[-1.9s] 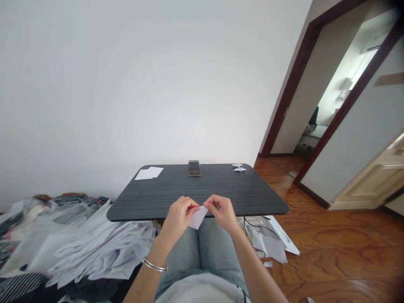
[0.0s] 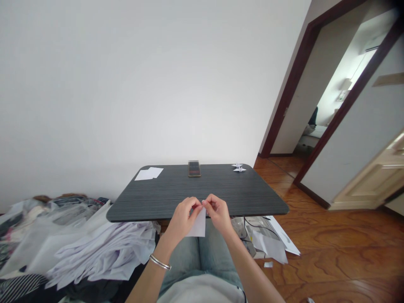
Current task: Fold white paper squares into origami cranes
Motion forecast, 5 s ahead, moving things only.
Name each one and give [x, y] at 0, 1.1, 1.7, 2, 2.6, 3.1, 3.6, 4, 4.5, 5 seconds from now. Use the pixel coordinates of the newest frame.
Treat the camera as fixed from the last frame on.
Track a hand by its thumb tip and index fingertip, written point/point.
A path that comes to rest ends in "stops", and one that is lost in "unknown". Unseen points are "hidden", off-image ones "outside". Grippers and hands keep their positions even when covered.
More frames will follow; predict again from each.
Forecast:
folded white paper square: [198, 225] [214, 212] [212, 205] [209, 202] [210, 206] [209, 209] [205, 206] [196, 209] [191, 197] [192, 206]
left hand: [201, 206]/[201, 212] [206, 212]/[208, 217] [206, 211]/[204, 207] [202, 207]/[202, 202] [201, 205]/[203, 200] [201, 207]/[205, 202] [192, 201]/[192, 197] [189, 202]/[188, 198] [190, 200]/[185, 192] [192, 200]/[193, 195]
right hand: [202, 201]/[206, 210] [215, 188]/[219, 198] [209, 194]/[210, 199] [206, 202]/[205, 203] [207, 199]/[205, 201] [212, 193]/[209, 200] [218, 190]/[218, 204] [206, 201]/[208, 202] [202, 204]/[205, 201] [205, 203]/[201, 198]

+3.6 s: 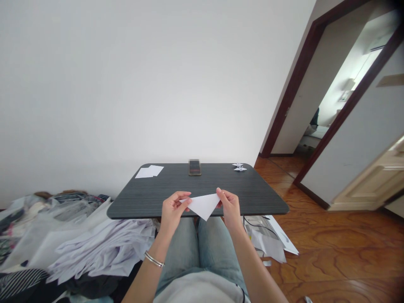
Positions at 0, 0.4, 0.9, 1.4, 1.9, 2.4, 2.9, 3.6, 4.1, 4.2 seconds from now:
folded white paper square: [204, 205] [195, 208] [190, 196] [191, 205] [192, 202] [196, 198] stops
left hand: [191, 200]/[191, 195] [188, 200]/[187, 196] [189, 199]/[184, 191] [191, 198]/[192, 194] [190, 194]/[190, 189] [189, 202]/[189, 204] [191, 212]/[197, 206] [189, 202]/[190, 204] [188, 202]/[190, 197] [189, 203]/[191, 196]
right hand: [217, 189]/[217, 203] [205, 200]/[207, 201] [201, 202]/[204, 200] [204, 202]/[200, 197] [200, 205]/[200, 202] [206, 203]/[204, 203] [203, 211]/[198, 207] [207, 202]/[206, 206] [208, 202]/[206, 201] [208, 202]/[206, 201]

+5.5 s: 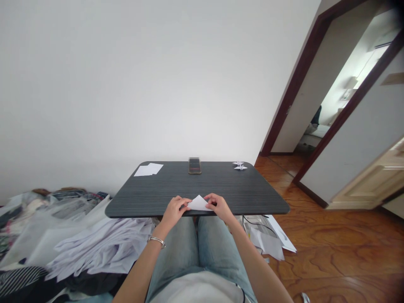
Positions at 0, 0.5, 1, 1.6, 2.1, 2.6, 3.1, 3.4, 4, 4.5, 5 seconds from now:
left hand: [189, 206]/[192, 201] [189, 208]/[193, 200] [189, 209]/[193, 201] [191, 211]/[195, 204] [192, 212]/[197, 207] [193, 215]/[197, 208] [190, 217]/[195, 213] [190, 214]/[193, 213] stops
right hand: [206, 205]/[204, 200] [207, 209]/[207, 208] [208, 204]/[207, 206] [207, 208]/[204, 204] [208, 210]/[203, 207] [204, 215]/[197, 210] [205, 215]/[200, 213] [201, 214]/[200, 214] [197, 212]/[198, 214] [200, 212]/[199, 215] [203, 212]/[202, 215]

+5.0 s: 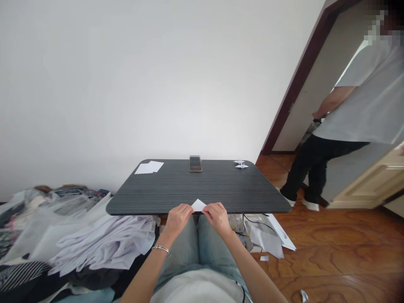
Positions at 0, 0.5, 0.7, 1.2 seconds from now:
right hand: [204, 210]/[203, 213] [209, 208]/[207, 211] [214, 206]/[212, 209] [215, 200]/[212, 209]

